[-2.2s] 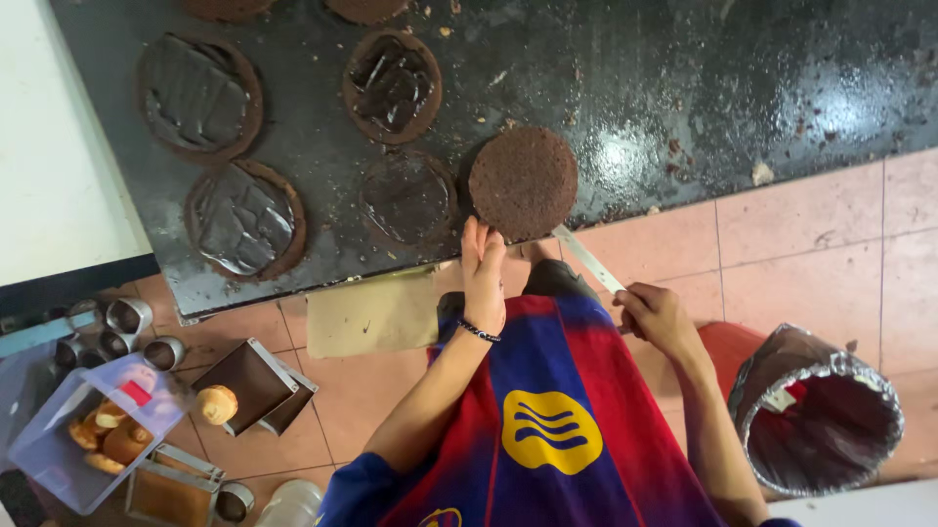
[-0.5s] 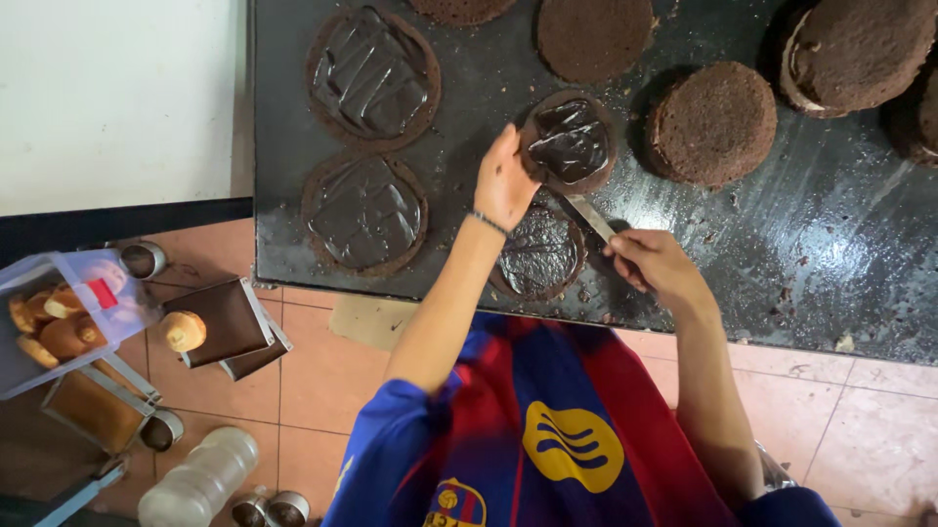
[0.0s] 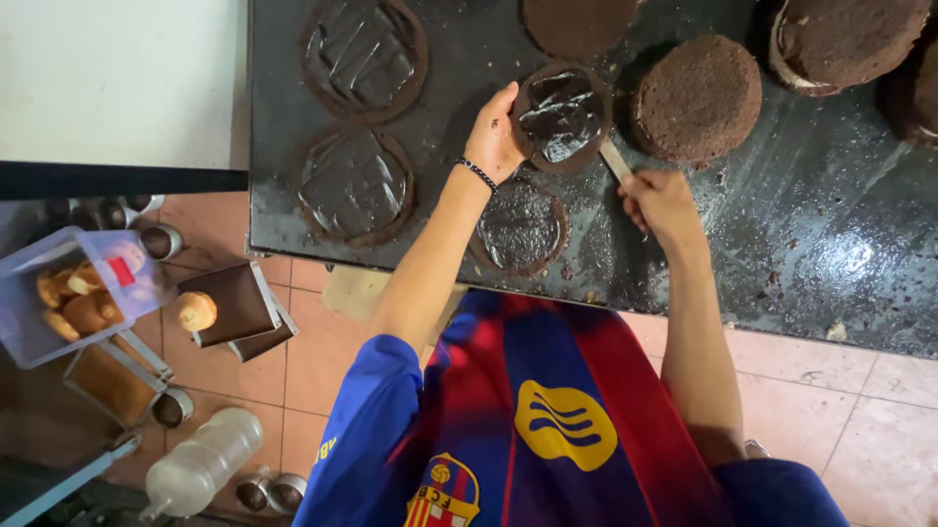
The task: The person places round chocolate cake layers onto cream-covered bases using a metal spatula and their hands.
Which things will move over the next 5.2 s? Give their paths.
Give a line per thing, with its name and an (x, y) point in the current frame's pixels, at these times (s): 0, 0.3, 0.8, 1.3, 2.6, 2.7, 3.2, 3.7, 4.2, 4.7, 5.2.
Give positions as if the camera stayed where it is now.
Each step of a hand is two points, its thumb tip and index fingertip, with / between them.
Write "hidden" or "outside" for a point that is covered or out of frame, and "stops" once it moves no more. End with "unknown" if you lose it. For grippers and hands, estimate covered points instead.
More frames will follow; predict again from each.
metal spatula: (616, 161) (612, 190) (580, 271) (594, 275) (629, 147) (637, 155) (601, 231) (604, 230) (636, 222) (599, 188) (524, 186)
small frosted cake layer: (561, 117) (549, 150) (516, 232) (516, 233) (553, 243) (553, 243) hidden hidden hidden hidden hidden
small plain chocolate cake layer: (580, 18) (580, 18) (580, 18) (580, 18) (617, 1) (613, 16) (527, 201) (531, 212) (531, 206) (520, 205) (520, 205)
tan cardboard sheet: (356, 293) (356, 293) (356, 293) (356, 293) (356, 293) (356, 293) (356, 293) (356, 293) (356, 293) (356, 293) (392, 259)
left hand: (513, 86)/(542, 83) (486, 121)/(521, 118) (471, 201)/(504, 194) (479, 199)/(500, 191) outside (591, 21)/outside (491, 212)/(495, 180) (491, 235)/(476, 211) (561, 221)/(535, 175) (446, 259)/(407, 245) (421, 288)/(406, 287)
right hand: (628, 181)/(624, 199) (627, 212)/(622, 227) (604, 296)/(597, 305) (630, 304)/(629, 312) (641, 193)/(628, 181) (643, 195)/(632, 183) (623, 255)/(607, 240) (628, 250)/(613, 235) (677, 249)/(663, 240) (627, 218)/(616, 208) (558, 208)/(545, 199)

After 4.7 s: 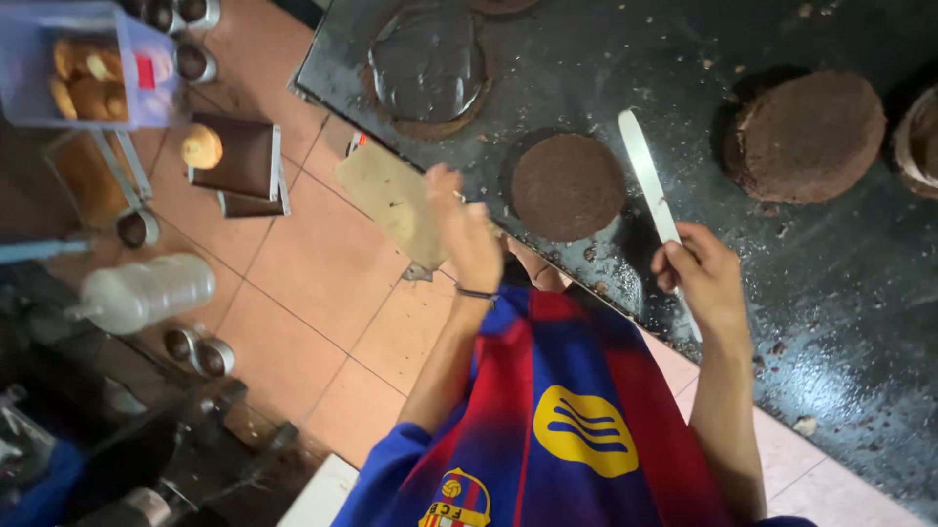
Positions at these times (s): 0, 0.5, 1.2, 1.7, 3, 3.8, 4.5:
metal spatula: (657, 205) (588, 169) (686, 199) (735, 229) (626, 213) (628, 212) (685, 171)
small plain chocolate cake layer: (567, 186) (567, 186) (567, 186) (567, 186) (598, 142) (796, 225) (796, 225)
large frosted cake layer: (503, 4) (503, 4) (503, 4) (503, 4) (503, 4) (503, 4) (710, 62)
tan cardboard sheet: (390, 199) (403, 184) hidden hidden hidden hidden hidden
left hand: (479, 206)/(448, 176) (431, 228)/(417, 220) (449, 209)/(440, 197) (625, 231)/(651, 178) (562, 165)/(536, 137) (531, 127)/(532, 92) (619, 29)/(649, 32)
right hand: (670, 245)/(662, 231) (613, 205)/(602, 191) (677, 243)/(677, 202) (715, 279)/(717, 250) (636, 241)/(630, 236) (638, 259)/(631, 247) (691, 190)/(679, 183)

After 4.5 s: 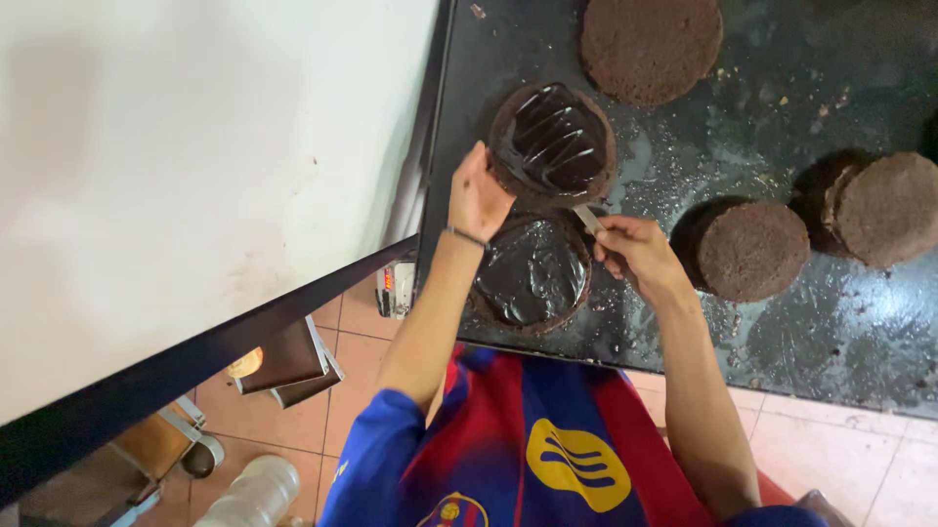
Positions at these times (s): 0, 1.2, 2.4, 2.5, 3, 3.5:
metal spatula: (589, 221) (556, 279) (618, 289) (625, 273) (611, 196) (672, 167)
large frosted cake layer: (553, 143) (480, 241) (475, 248) (493, 256) stops
large plain chocolate cake layer: (651, 41) (651, 41) (651, 41) (651, 41) (651, 41) (686, 19)
left hand: (480, 143)/(506, 133) (405, 241)/(436, 217) (400, 258)/(423, 235) (404, 268)/(403, 250) (458, 269)/(427, 234) (644, 7)/outside
right hand: (601, 234)/(590, 232) (566, 291)/(558, 287) (658, 333)/(653, 335) (662, 324)/(655, 323) (621, 245)/(613, 237) (683, 223)/(669, 217)

